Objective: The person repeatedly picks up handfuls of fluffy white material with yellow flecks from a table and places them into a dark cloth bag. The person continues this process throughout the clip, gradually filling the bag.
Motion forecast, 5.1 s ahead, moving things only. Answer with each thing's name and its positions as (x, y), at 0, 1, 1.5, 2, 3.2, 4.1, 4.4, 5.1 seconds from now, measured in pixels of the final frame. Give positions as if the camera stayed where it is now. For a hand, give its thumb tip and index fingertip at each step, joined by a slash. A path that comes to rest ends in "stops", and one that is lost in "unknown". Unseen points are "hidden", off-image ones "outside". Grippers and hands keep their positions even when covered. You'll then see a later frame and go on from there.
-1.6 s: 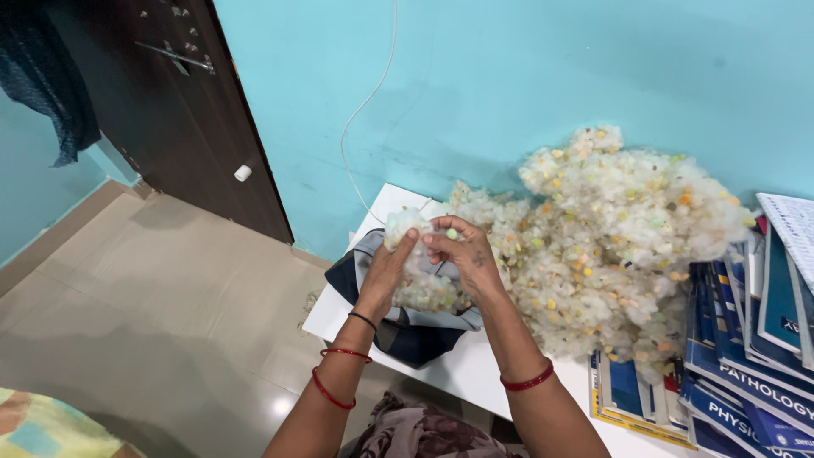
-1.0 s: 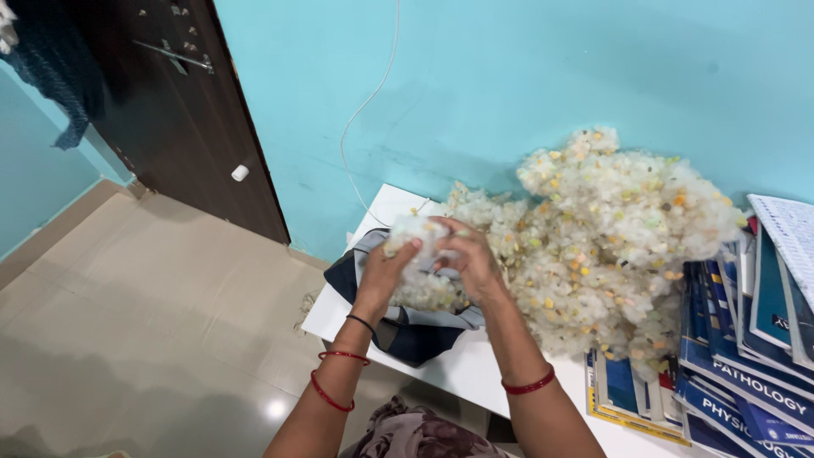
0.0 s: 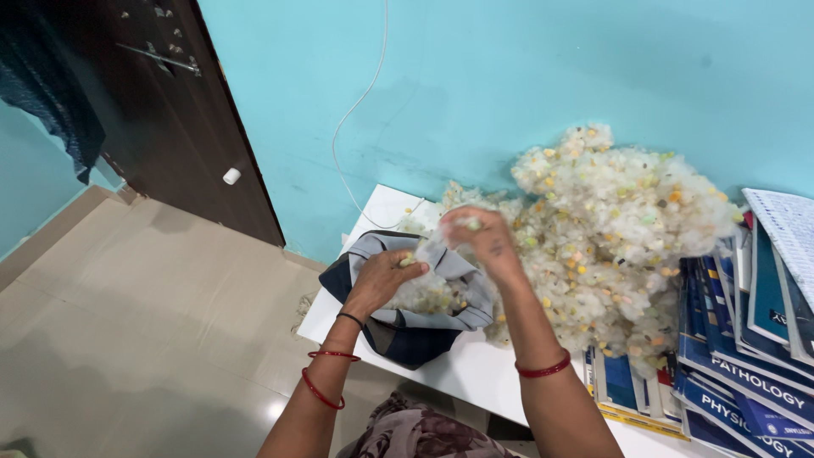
handful of white fluffy stuffing: (430, 248) (422, 252) (428, 243) (426, 247) (431, 237) (460, 242) (429, 247) (431, 267)
left hand: (425, 268)/(412, 274) (403, 229)/(403, 223) (424, 250)/(420, 232) (419, 260)/(402, 212) (413, 242)/(405, 234) (401, 240)/(396, 228) (409, 245)/(406, 230) (421, 261)/(423, 262)
right hand: (446, 228)/(444, 222) (425, 260)/(424, 232) (434, 245)/(433, 229) (427, 259)/(420, 233) (458, 241)/(460, 231) (468, 226)/(498, 219) (425, 249)/(426, 240) (436, 252)/(431, 251)

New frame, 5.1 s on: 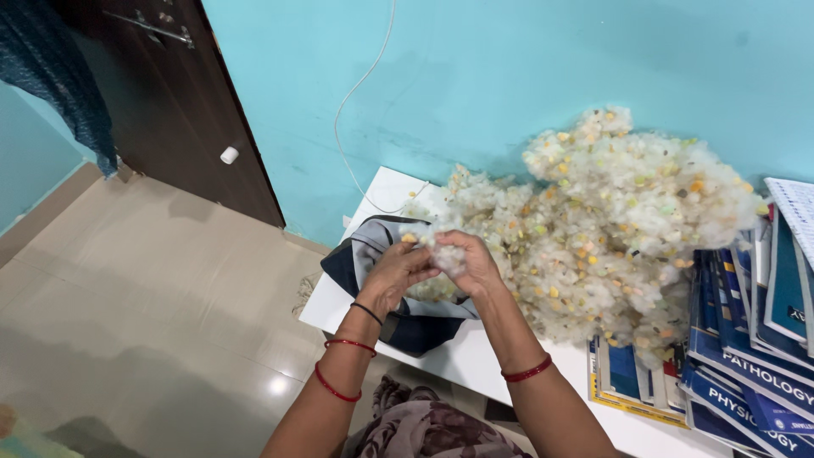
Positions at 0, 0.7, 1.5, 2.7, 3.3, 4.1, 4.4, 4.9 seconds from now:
handful of white fluffy stuffing: (439, 252) (445, 254) (434, 258) (410, 272) hidden hidden hidden hidden
left hand: (429, 247)/(430, 247) (433, 243)/(432, 223) (387, 249)/(406, 217) (403, 273)/(415, 262) (376, 296)/(382, 286) (482, 263)/(475, 254) (541, 187)/(516, 171) (594, 178)/(542, 149)
right hand: (444, 237)/(438, 235) (446, 233)/(437, 229) (445, 265)/(430, 241) (410, 299)/(404, 286) (425, 307)/(433, 296) (531, 235)/(528, 219) (619, 174)/(651, 143) (559, 271)/(576, 256)

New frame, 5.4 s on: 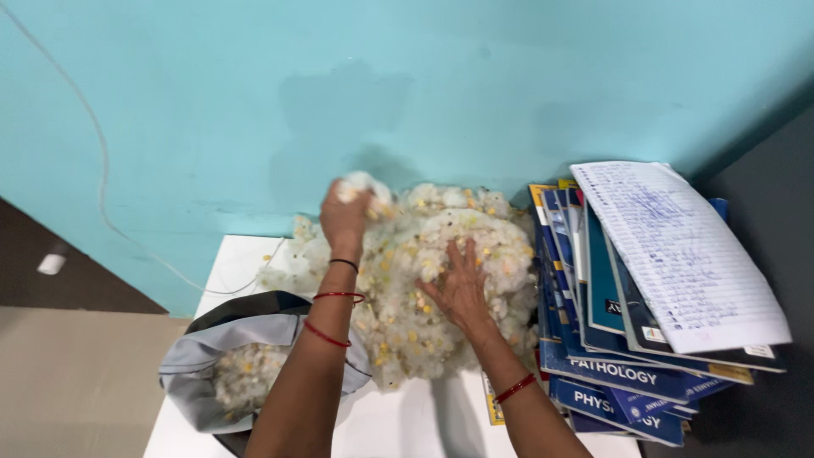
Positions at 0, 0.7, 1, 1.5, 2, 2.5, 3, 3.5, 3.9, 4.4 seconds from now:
handful of white fluffy stuffing: (364, 193) (331, 246) (308, 277) (222, 323) (169, 345) (200, 337) (205, 344) (220, 352) (224, 354) (216, 356)
left hand: (368, 190)/(357, 183) (305, 235)/(312, 219) (287, 259)/(298, 240) (200, 304)/(201, 285) (175, 331)/(167, 314) (188, 339)/(175, 318) (191, 359)/(194, 320) (197, 362)/(203, 326) (202, 362)/(212, 330) (213, 349)/(223, 325)
right hand: (421, 285)/(445, 269) (394, 256)/(414, 211) (338, 288)/(333, 268) (237, 367)/(235, 301) (266, 310)/(261, 296) (237, 334)/(229, 323) (228, 346)/(221, 318) (248, 349)/(226, 309) (250, 354)/(237, 319) (214, 397)/(186, 344)

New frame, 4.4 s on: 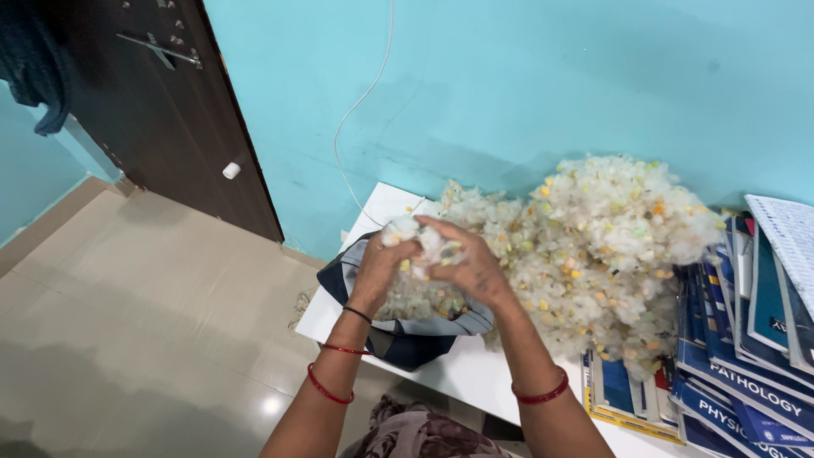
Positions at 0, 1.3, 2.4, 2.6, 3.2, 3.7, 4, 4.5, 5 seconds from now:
handful of white fluffy stuffing: (424, 248) (429, 253) (466, 228) (473, 236) (482, 228) (448, 260) (489, 237) (438, 258) (427, 263)
left hand: (416, 244)/(421, 232) (421, 227)/(423, 228) (439, 244)/(421, 233) (431, 239)/(430, 241) (410, 226)/(417, 244) (441, 251)/(440, 268) (399, 218)/(403, 236) (420, 224)/(418, 244) (396, 216)/(393, 216)
right hand: (424, 275)/(419, 226) (421, 253)/(428, 227) (492, 211)/(493, 202) (490, 225)/(490, 211) (486, 221)/(494, 210) (446, 253)/(445, 245) (487, 230)/(487, 214) (432, 246)/(436, 243) (418, 265)/(420, 233)

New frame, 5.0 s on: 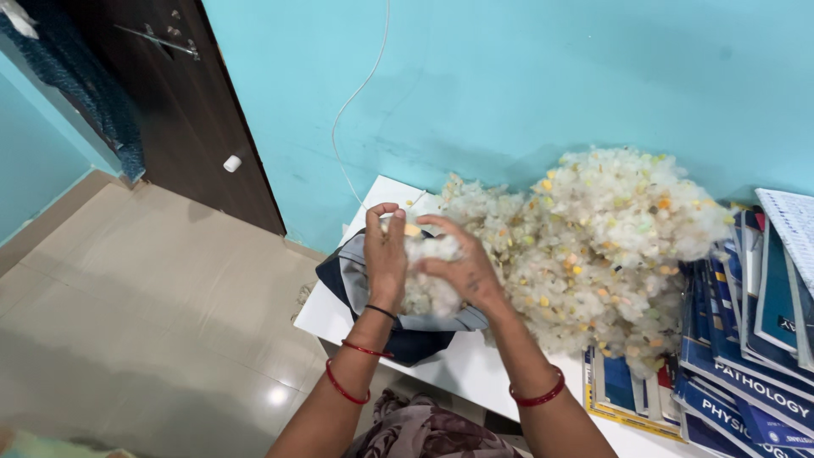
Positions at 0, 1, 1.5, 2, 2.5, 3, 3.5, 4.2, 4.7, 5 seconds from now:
handful of white fluffy stuffing: (430, 261) (432, 256) (483, 247) (434, 260) (478, 240) (426, 264) (419, 257) (450, 244) (438, 259) (440, 252)
left hand: (399, 213)/(397, 212) (422, 230)/(412, 220) (384, 208)/(388, 212) (402, 216)/(418, 221) (397, 216)/(402, 216) (388, 221)/(392, 213) (376, 215)/(387, 209) (404, 238)/(400, 228) (422, 250)/(428, 231) (423, 251)/(420, 220)
right hand: (421, 263)/(423, 231) (428, 253)/(420, 224) (487, 230)/(485, 220) (431, 254)/(431, 246) (476, 224)/(479, 220) (423, 262)/(428, 246) (423, 267)/(421, 227) (471, 235)/(472, 223) (436, 257)/(440, 242) (446, 248)/(448, 238)

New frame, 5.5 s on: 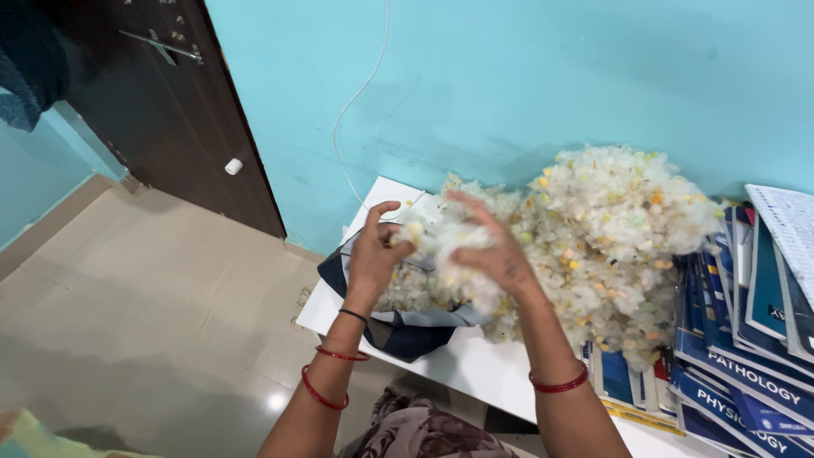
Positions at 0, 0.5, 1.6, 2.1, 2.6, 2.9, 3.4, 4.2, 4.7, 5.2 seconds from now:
handful of white fluffy stuffing: (454, 252) (489, 239) (438, 272) (451, 259) (405, 268) (398, 282) hidden hidden hidden hidden
left hand: (415, 248)/(399, 208) (412, 248)/(385, 196) (421, 240)/(411, 210) (364, 243)/(364, 234) (389, 324)/(398, 323) (385, 327)/(403, 322) (389, 328)/(399, 323) (404, 345)/(415, 314) (402, 332)/(389, 308) (476, 277)/(464, 262)
right hand: (454, 256)/(453, 205) (490, 231)/(481, 217) (420, 269)/(418, 233) (443, 241)/(451, 225) (404, 273)/(402, 253) (404, 312)/(389, 287) (425, 332)/(388, 321) (420, 316)/(412, 298) (419, 321)/(419, 297) (520, 266)/(524, 242)

